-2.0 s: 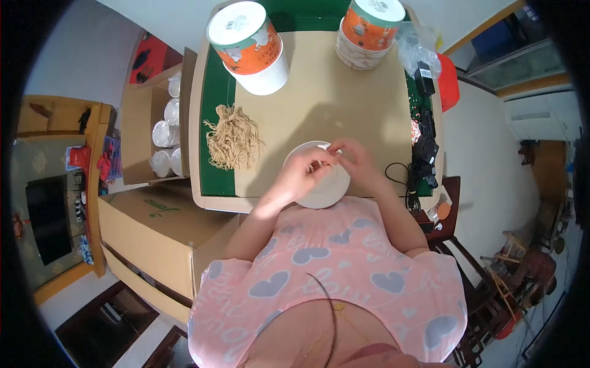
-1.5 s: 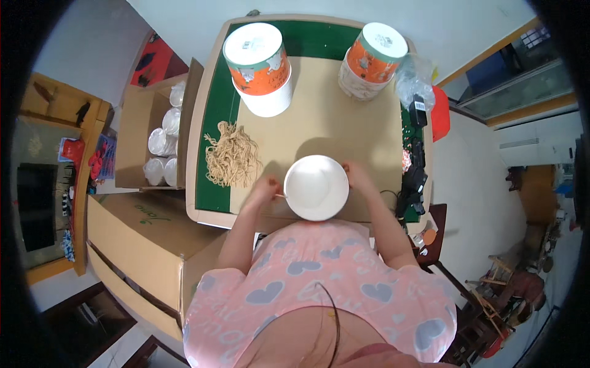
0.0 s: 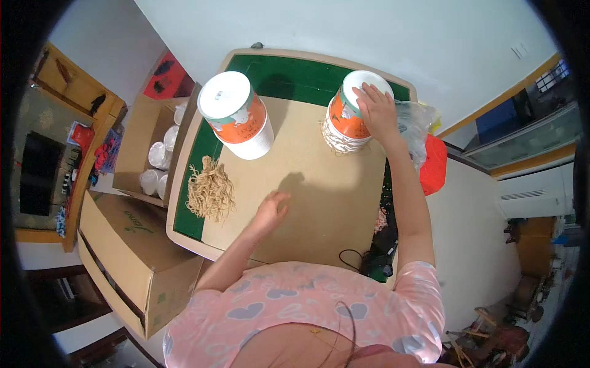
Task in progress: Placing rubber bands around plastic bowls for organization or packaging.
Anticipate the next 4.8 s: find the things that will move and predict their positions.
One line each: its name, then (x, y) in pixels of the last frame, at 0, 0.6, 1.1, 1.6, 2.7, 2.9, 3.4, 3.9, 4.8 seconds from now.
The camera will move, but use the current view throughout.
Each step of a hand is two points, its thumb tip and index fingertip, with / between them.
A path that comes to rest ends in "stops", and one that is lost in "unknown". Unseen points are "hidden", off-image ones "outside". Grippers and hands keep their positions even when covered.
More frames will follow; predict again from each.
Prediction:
orange and green paper bucket: (231, 108) (231, 108) (225, 111) (210, 91) (326, 184) (334, 178) (316, 186) stops
orange and green paper bucket: hidden hidden hidden (206, 129) (247, 207) (262, 207) (258, 212) stops
left hand: (286, 207)/(288, 195) (281, 175)/(306, 164) (265, 221)/(272, 210) (246, 201)/(250, 196) (259, 233)/(256, 233) (273, 240)/(271, 234) (206, 209)/(206, 209) (211, 187)/(209, 185) (112, 162)/(117, 160)
right hand: (361, 100)/(357, 88) (265, 110)/(267, 99) (230, 121)/(226, 112) (219, 96)/(218, 87) (351, 195)/(347, 188) (358, 188)/(353, 182) (326, 234)/(327, 232) (310, 237)/(311, 233) (293, 234)/(292, 230)

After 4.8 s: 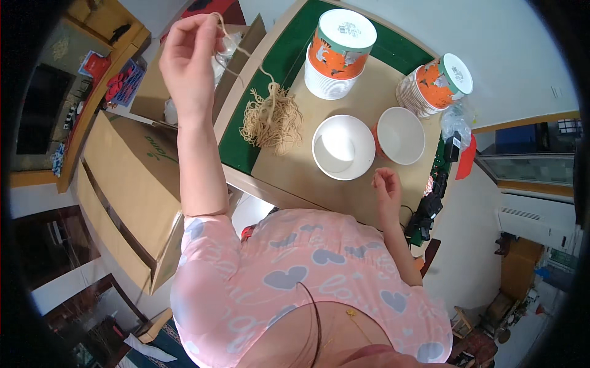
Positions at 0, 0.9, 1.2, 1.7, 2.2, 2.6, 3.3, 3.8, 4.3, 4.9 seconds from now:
tan string piece: (229, 40) (328, 199) (328, 192) (348, 173) (349, 176) (352, 176) (353, 174) (356, 173) stops
left hand: (219, 25)/(223, 27) (305, 194)/(303, 193) (321, 191)/(319, 190) (340, 169)/(338, 170) (344, 170)/(341, 174) (350, 165)/(346, 179) (355, 166)/(351, 178) (357, 169)/(354, 178) (360, 170)/(358, 179) (357, 175)/(354, 173)
right hand: (375, 176)/(375, 172) (353, 209)/(352, 208) (347, 203)/(351, 186) (357, 180)/(359, 176) (354, 181)/(355, 179) (356, 181)/(358, 179) (360, 177)/(359, 174) (362, 177)/(362, 174) stops

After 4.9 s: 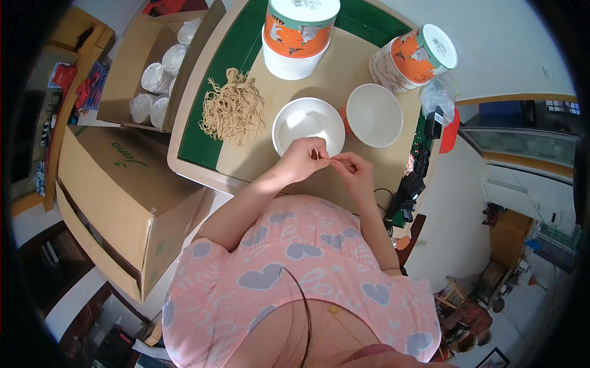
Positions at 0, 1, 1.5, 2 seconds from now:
tan string piece: (329, 159) (340, 148) (335, 144) (337, 142)
left hand: (326, 163)/(323, 161) (333, 149)/(333, 143) (331, 145)/(328, 144) (335, 142)/(328, 124)
right hand: (334, 163)/(334, 160) (343, 148)/(343, 146) (338, 150)/(345, 129) (336, 148)/(340, 127)

